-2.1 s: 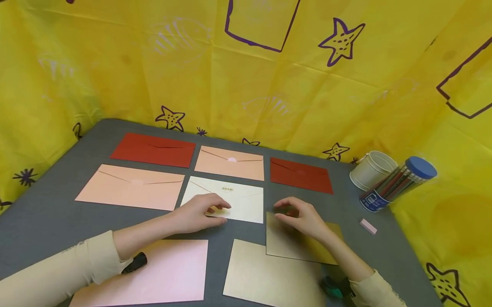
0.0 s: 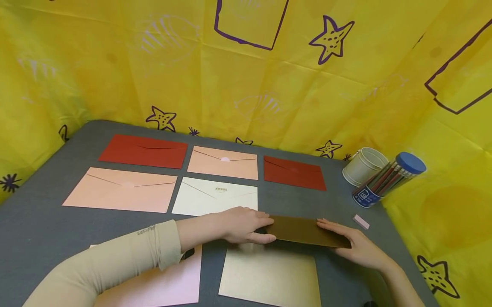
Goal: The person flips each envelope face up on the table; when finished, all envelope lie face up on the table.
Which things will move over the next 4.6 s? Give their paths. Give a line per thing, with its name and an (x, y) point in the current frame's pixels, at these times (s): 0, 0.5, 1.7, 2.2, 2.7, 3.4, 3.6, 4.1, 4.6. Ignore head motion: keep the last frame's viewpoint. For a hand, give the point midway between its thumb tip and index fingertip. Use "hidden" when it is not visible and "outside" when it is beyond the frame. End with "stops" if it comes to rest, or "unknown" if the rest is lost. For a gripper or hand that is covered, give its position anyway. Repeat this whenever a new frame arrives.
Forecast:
gold envelope: (305, 232) (311, 222) (301, 206) (300, 209) stops
left hand: (271, 233) (274, 223) (265, 206) (267, 215) (266, 214) (235, 220) (206, 233) (123, 279) (97, 282)
right hand: (322, 238) (332, 227) (330, 214) (328, 213) (328, 214) (279, 208) (245, 217) (185, 268) (184, 281)

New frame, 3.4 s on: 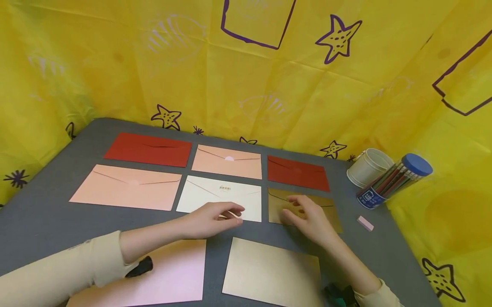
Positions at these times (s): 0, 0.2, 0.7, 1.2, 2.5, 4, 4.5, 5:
pink envelope: (145, 272) (145, 272) (142, 272) (140, 272) (135, 232) (96, 237) stops
left hand: (239, 220) (211, 232) (129, 275) (103, 278) (76, 241) unknown
right hand: (283, 208) (249, 217) (190, 266) (188, 279) (181, 243) (148, 251) (148, 252) (154, 249)

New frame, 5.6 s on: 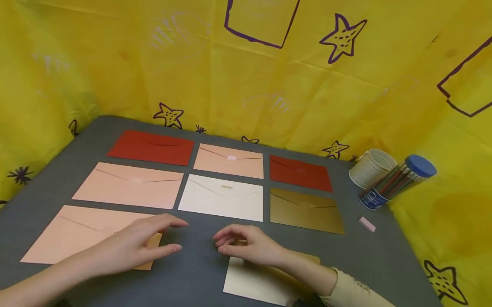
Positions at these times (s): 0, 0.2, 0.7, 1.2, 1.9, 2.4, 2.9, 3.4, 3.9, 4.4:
gold envelope: (273, 272) (273, 272) (273, 272) (272, 273) (269, 272) (266, 270) (260, 268) (262, 260) (255, 240) (229, 237)
left hand: (179, 238) (209, 251) (237, 273) (237, 275) (235, 274) (232, 273) (229, 272) (225, 263) (210, 241) (190, 214)
right hand: (213, 248) (234, 254) (266, 274) (273, 283) (273, 282) (270, 282) (268, 278) (274, 272) (284, 253) (271, 239)

